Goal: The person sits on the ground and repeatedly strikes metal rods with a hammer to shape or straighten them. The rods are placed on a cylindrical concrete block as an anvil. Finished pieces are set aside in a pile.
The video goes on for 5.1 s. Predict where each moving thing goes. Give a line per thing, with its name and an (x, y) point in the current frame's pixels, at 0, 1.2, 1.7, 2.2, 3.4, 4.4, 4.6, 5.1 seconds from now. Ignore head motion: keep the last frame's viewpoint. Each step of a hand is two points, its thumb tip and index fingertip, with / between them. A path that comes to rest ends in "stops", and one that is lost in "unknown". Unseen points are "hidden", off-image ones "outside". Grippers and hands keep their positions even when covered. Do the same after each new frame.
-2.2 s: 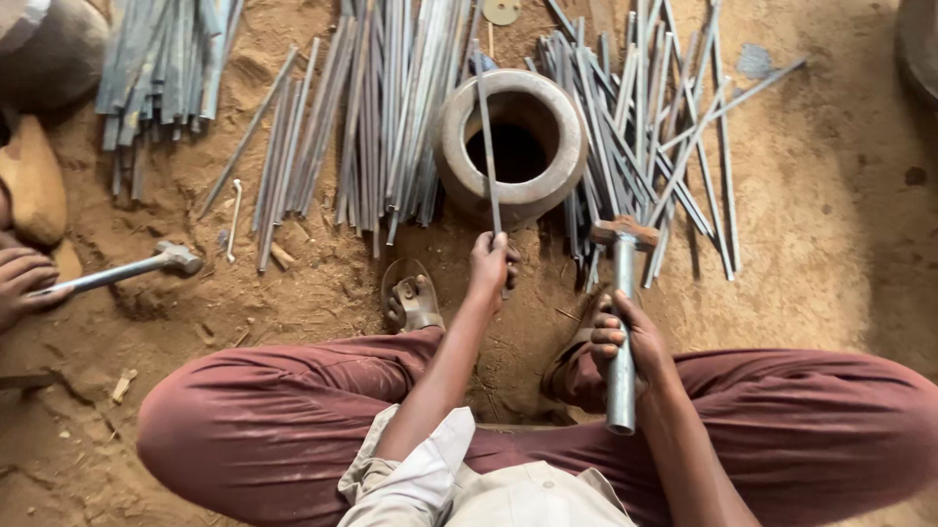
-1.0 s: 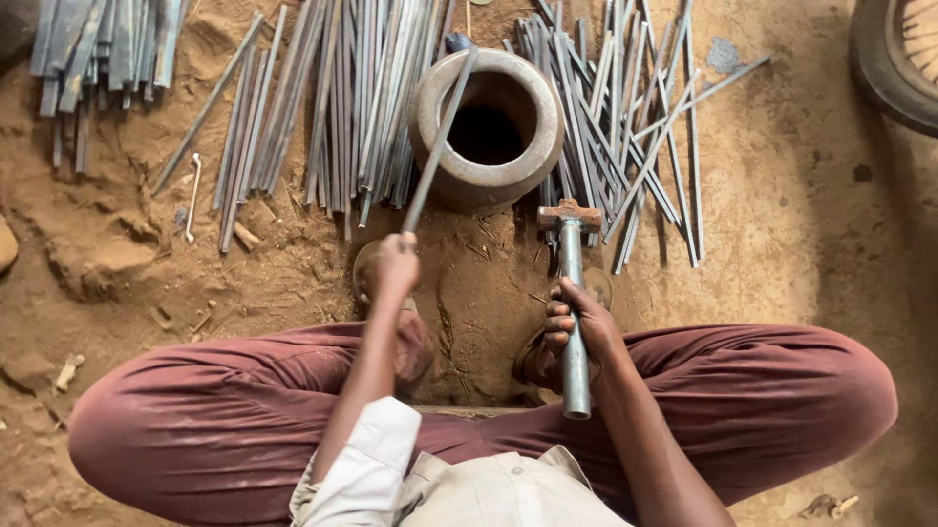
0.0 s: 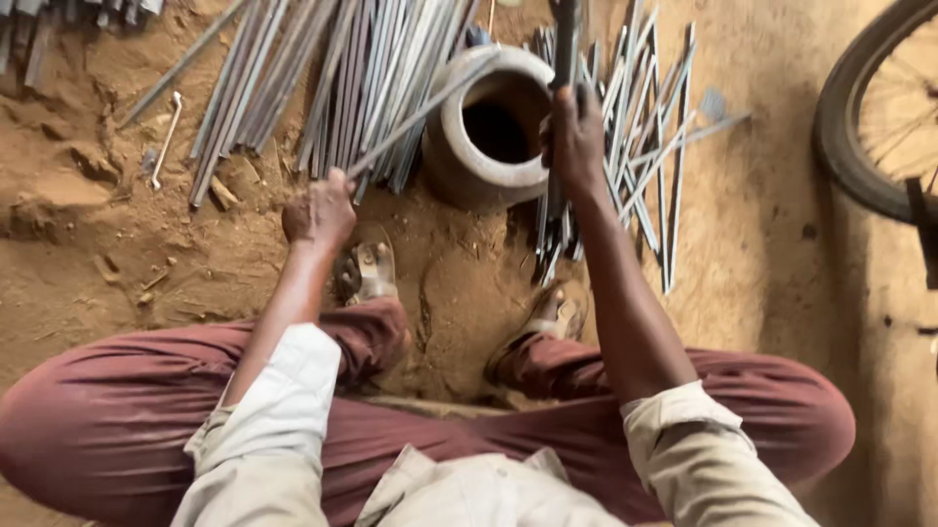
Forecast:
hammer with steel pipe handle: (564, 66) (649, 51) (554, 66) (626, 45) outside (557, 204) (559, 226) outside
thin square metal rod: (415, 122) (419, 114) (422, 116) (421, 118) (438, 116) (464, 195) (474, 194) (474, 206)
left hand: (342, 178)/(338, 190) (337, 185)/(332, 189) (347, 178)/(333, 194) (347, 179)/(332, 193) (398, 200)/(398, 220) (467, 234)/(467, 256) (475, 232)/(477, 253) (475, 232)/(475, 252)
right hand: (562, 93)/(555, 100) outside (557, 82)/(546, 101) (616, 52)/(594, 55) outside/(595, 7) (549, 208)/(537, 213) (554, 219)/(537, 233) (570, 175)/(591, 124)

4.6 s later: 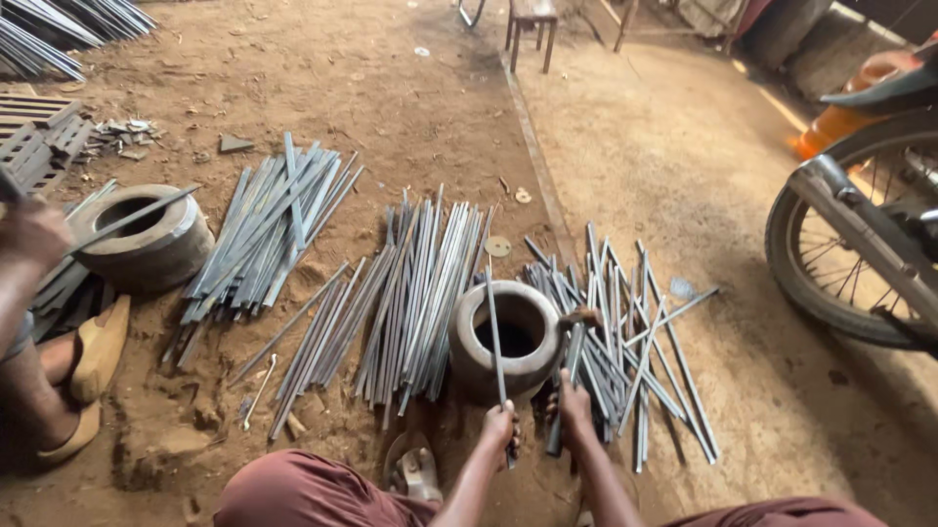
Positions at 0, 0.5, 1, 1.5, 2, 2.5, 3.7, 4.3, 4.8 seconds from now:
hammer with steel pipe handle: (570, 366) (469, 180) (578, 406) (574, 418) (567, 416) (560, 419) stops
thin square metal rod: (498, 363) (501, 372) (498, 355) (485, 351) (487, 343) (496, 333) (499, 318) stops
left hand: (509, 393)/(515, 411) (508, 392)/(513, 411) (509, 390)/(509, 400) (503, 403)/(503, 418) (496, 407)/(495, 413) (526, 393)/(511, 389) (512, 357)/(518, 352) stops
right hand: (563, 361)/(556, 378) (498, 295)/(502, 271) (573, 414)/(569, 417) (570, 416)/(582, 429) (562, 408)/(573, 422) (553, 410)/(565, 424) (548, 413)/(557, 424) stops

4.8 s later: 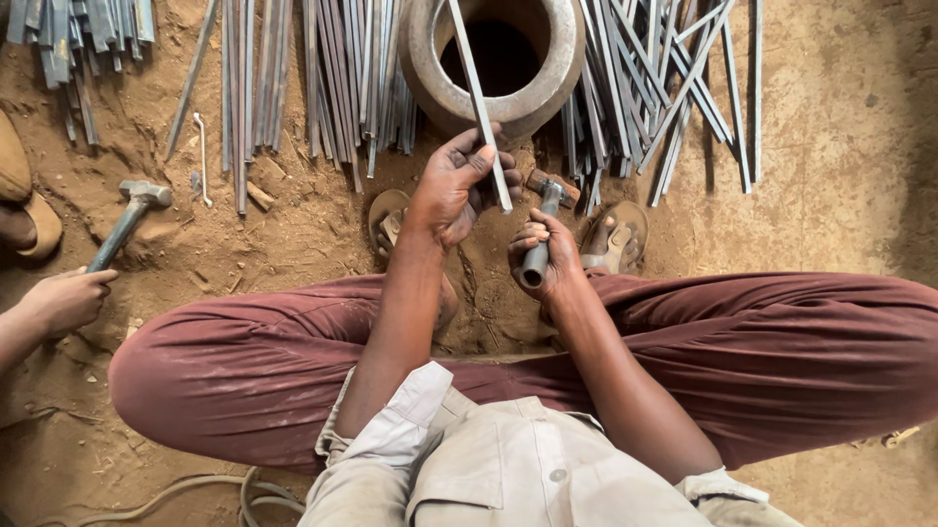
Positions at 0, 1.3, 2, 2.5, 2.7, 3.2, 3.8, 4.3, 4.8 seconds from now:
hammer with steel pipe handle: (544, 221) (541, 226) (547, 227) (545, 226) (544, 225) (544, 225) (545, 225) (549, 231) (632, 134)
thin square metal rod: (475, 85) (478, 90) (501, 103) (539, 108) (525, 111) (545, 127) (537, 118) (523, 99) (508, 88)
left hand: (491, 147)/(500, 129) (511, 158)/(489, 140) (503, 160)/(512, 139) (522, 171)/(530, 141) (518, 171)/(523, 143) (548, 203)/(549, 170) (529, 178)/(543, 159) (522, 173)/(523, 168) (515, 170)/(514, 174)
right hand: (534, 209)/(545, 228) (531, 213)/(541, 229) (536, 213)/(547, 230) (535, 213)/(538, 218) (535, 212)/(540, 220) (554, 200)/(560, 209) (541, 213)/(534, 217) (538, 219)/(547, 232) (569, 178)/(589, 168)

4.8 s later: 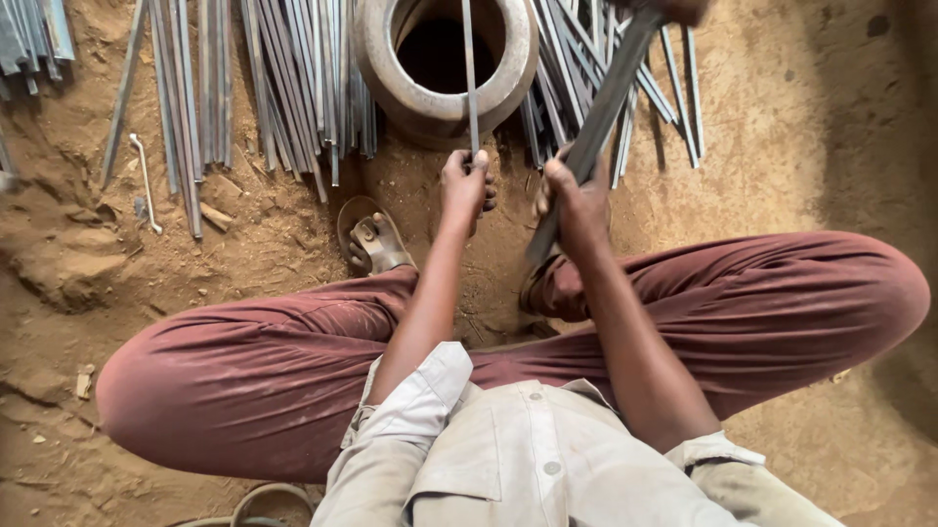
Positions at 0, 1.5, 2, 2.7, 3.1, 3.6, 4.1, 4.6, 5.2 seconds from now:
hammer with steel pipe handle: (604, 110) (527, 44) (550, 111) (554, 137) (547, 141) (540, 139) (536, 144) (576, 82) (576, 27)
thin square metal rod: (471, 73) (476, 61) (462, 86) hidden hidden (475, 75) (475, 84) (498, 83) (498, 69)
left hand: (485, 156)/(483, 160) (477, 136)/(488, 156) (466, 155)/(477, 187) unknown
right hand: (547, 157)/(564, 146) (529, 103)/(535, 89) (533, 129)/(543, 115) (535, 172)/(538, 162) (535, 179)/(539, 178) (533, 180)/(536, 183) (524, 182)/(527, 177) (549, 124)/(557, 119) (558, 40)/(557, 52)

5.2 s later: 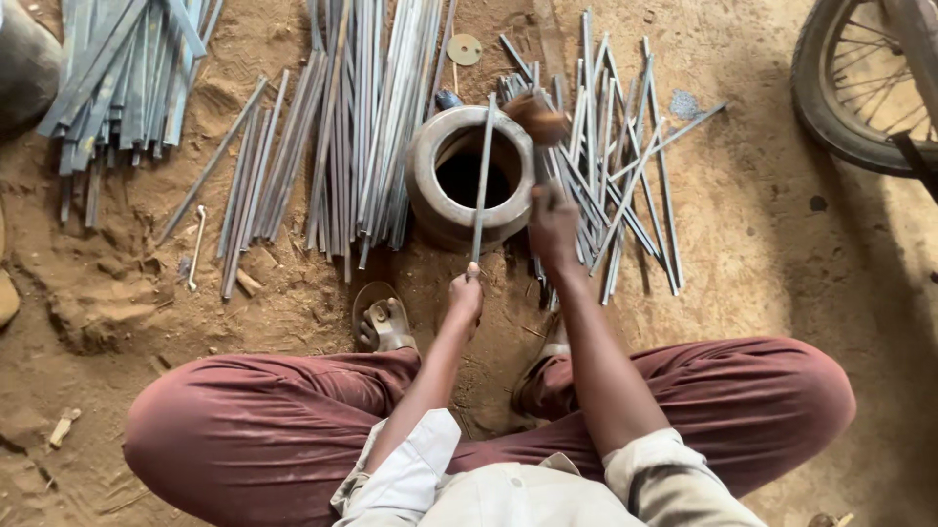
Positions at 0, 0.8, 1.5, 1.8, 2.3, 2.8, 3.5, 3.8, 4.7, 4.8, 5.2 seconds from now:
hammer with steel pipe handle: (544, 176) (551, 182) (533, 195) (549, 225) (526, 261) (521, 264) (656, 317) (613, 304) (572, 300) (560, 309) (599, 300)
thin square metal rod: (482, 198) (474, 211) (472, 209) (462, 223) (454, 207) (442, 213) (481, 209) (498, 215) (476, 228) (473, 229) (502, 207)
left hand: (471, 267)/(478, 282) (467, 266)/(476, 292) (471, 261)/(480, 285) (458, 274)/(456, 303) (455, 266)/(460, 289) (449, 262)/(455, 281) (569, 238)/(566, 262) (472, 168)/(458, 168) unknown
right hand: (531, 183)/(530, 191) (540, 182)/(539, 192) (519, 207)/(524, 212) (535, 227)/(542, 222) (517, 260)/(520, 266) (509, 260)/(508, 271) (649, 312)/(631, 324) (605, 306)/(590, 314) (562, 301)/(552, 315) (556, 300)/(545, 314) (590, 291)/(584, 303)

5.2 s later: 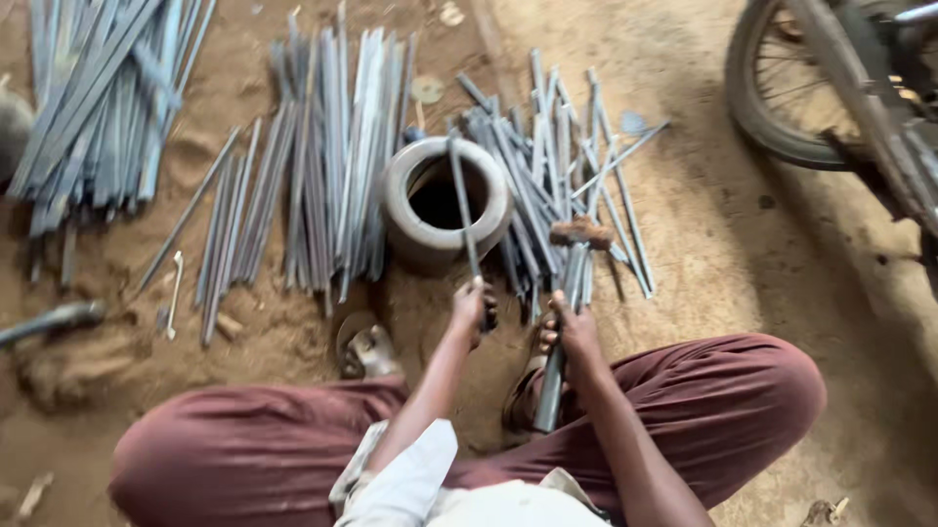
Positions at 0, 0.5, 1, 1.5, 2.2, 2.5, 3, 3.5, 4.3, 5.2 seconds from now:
hammer with steel pipe handle: (567, 305) (557, 173) (500, 87) (537, 25) (526, 182) (519, 213) (515, 218) (515, 216) (602, 289) (562, 303)
thin square metal rod: (466, 222) (464, 214) (471, 217) (466, 216) (468, 216) (470, 232) (474, 216) (460, 187) (462, 220) (449, 202)
left hand: (479, 278)/(486, 289) (473, 279)/(487, 303) (474, 281)/(486, 307) (480, 282)/(490, 304) (482, 283)/(493, 305) (479, 289)/(494, 291) (474, 260)/(498, 251) (467, 259)/(475, 259) (440, 118)/(458, 111) (455, 296)/(451, 294)
right hand: (556, 296)/(554, 309) (536, 180)/(539, 191) (490, 110)/(485, 115) (518, 47)/(518, 54) (513, 188)/(526, 197) (508, 223)/(520, 229) (503, 227)/(506, 232) (505, 226)/(508, 235) (592, 279)/(587, 290) (555, 298)/(545, 308)

